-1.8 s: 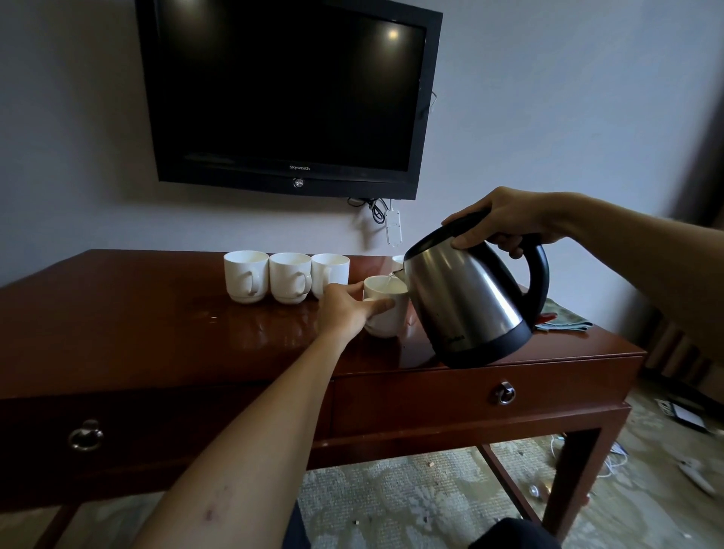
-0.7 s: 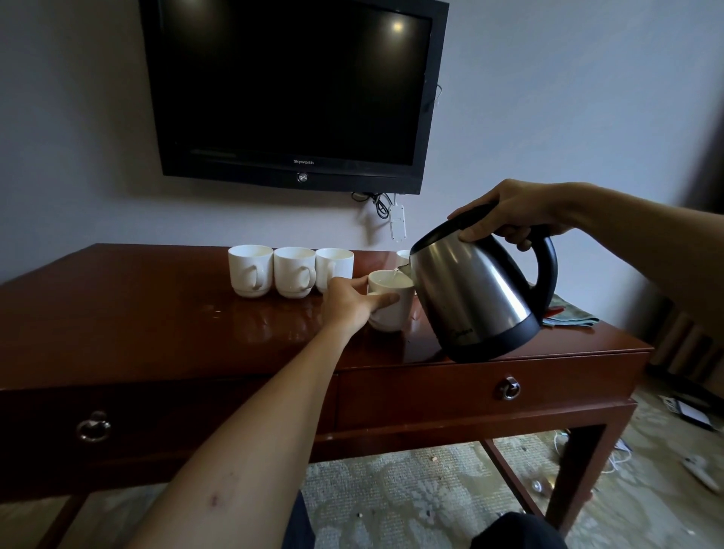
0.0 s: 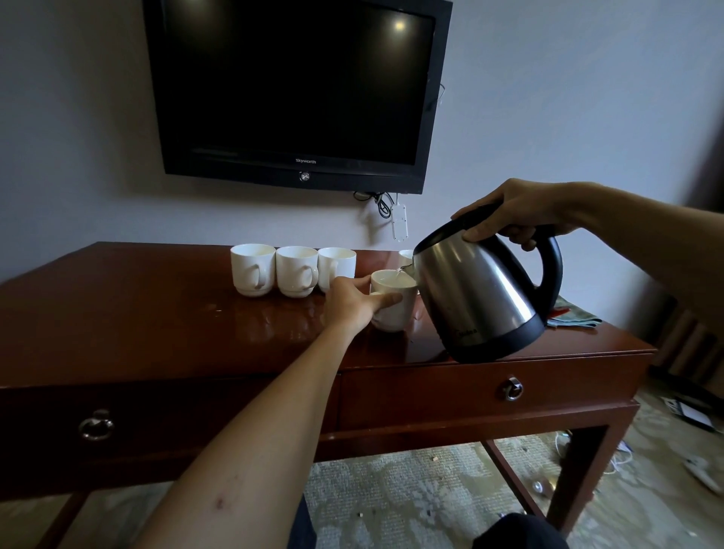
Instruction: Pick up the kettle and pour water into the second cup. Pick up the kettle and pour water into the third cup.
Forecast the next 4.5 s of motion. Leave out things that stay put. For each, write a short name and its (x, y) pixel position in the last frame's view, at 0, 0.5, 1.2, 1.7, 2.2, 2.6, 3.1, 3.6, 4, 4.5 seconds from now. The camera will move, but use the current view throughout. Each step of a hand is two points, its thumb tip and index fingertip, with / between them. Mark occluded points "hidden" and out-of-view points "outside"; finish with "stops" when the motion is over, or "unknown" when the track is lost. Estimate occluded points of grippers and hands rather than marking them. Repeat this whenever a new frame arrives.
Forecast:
white ceramic mug: (393, 300) (392, 300) (392, 300) (392, 300) (392, 300) (390, 295) (382, 278) (384, 273) (382, 268) (382, 268)
white ceramic mug: (336, 268) (336, 268) (336, 268) (336, 268) (336, 268) (336, 268) (336, 268) (336, 268) (336, 268) (346, 280)
left hand: (405, 293)/(378, 275) (404, 294)/(378, 276) (403, 295)/(379, 278) (405, 294)/(379, 276) (403, 292)/(376, 275) (408, 286)/(383, 287) (395, 270)/(365, 265) (400, 260)/(370, 262) (357, 272)/(324, 263) (360, 277)/(330, 273)
right hand: (470, 239)/(454, 229) (469, 240)/(454, 229) (469, 240)/(456, 229) (468, 240)/(454, 229) (468, 238)/(456, 223) (492, 265)/(502, 233) (493, 261)/(504, 231) stops

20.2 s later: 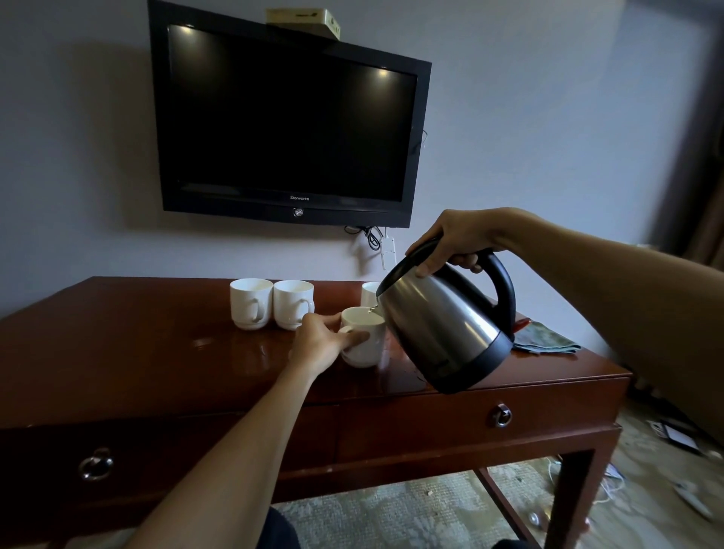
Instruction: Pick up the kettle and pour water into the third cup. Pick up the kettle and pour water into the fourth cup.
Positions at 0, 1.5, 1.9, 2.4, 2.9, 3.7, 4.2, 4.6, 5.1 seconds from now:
white ceramic mug: (362, 336) (362, 336) (363, 335) (354, 325) (345, 310) stops
white ceramic mug: (293, 304) (293, 304) (293, 304) (293, 304) (293, 304) (293, 304) (293, 304) (297, 303) (307, 309)
left hand: (373, 330)/(355, 313) (377, 330)/(358, 315) (371, 329)/(352, 319) (363, 322)/(342, 322) (354, 307)/(334, 309) (341, 314)/(308, 303) (319, 300)/(286, 289) (320, 299)/(291, 296) (326, 305)/(277, 297)
right hand: (422, 275)/(418, 265) (427, 279)/(416, 266) (444, 280)/(442, 257) (462, 299)/(468, 270) stops

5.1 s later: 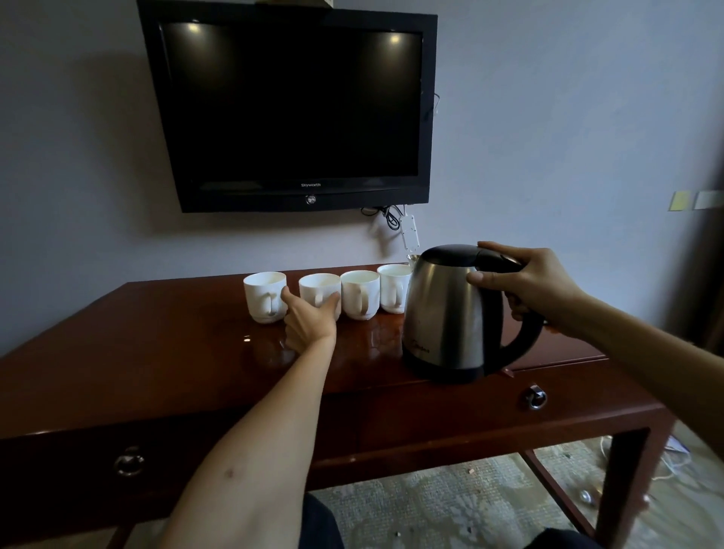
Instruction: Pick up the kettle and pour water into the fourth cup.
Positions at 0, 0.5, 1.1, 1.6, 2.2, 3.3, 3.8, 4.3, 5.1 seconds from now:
steel electric kettle with black handle: (455, 312) (462, 317) (470, 313) (469, 308) (470, 304) stops
white ceramic mug: (320, 299) (347, 323) (383, 328) stops
left hand: (336, 294)/(287, 289) (359, 313)/(325, 301) (391, 320)/(364, 308) stops
right hand: (472, 277)/(479, 244) (471, 274)/(465, 242) (446, 264)/(434, 243) (444, 264)/(429, 244) (443, 259)/(426, 240) stops

